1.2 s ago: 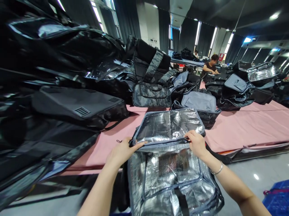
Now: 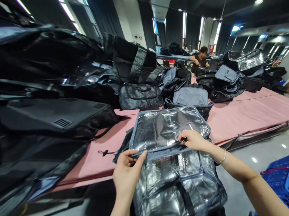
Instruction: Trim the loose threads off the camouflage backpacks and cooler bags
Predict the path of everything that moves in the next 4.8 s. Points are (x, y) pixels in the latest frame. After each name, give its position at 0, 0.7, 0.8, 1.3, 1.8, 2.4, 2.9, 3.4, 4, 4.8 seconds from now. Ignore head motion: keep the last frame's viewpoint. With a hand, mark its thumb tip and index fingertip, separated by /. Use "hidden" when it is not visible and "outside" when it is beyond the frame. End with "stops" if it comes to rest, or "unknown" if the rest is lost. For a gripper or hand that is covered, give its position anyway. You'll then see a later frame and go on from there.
red and black thread snips: (182, 141) (164, 144) (163, 145) (164, 147) (162, 146) (171, 148) (169, 157) (167, 158) (186, 142) (185, 138)
left hand: (146, 152)/(136, 153) (152, 156)/(149, 156) (151, 155)/(150, 156) (150, 157)/(151, 158) (148, 158)/(148, 160) (138, 153)/(131, 157) (142, 157)/(130, 157) (141, 159)/(130, 159) (137, 158)/(129, 156) (163, 143)/(164, 149)
right hand: (183, 143)/(177, 144) (160, 148)/(160, 149) (160, 149)/(160, 148) (162, 147)/(162, 149) (162, 146)/(163, 148) (171, 152)/(169, 147) (164, 160)/(165, 157) (162, 161)/(163, 159) (188, 143)/(182, 145) (181, 142)/(180, 137)

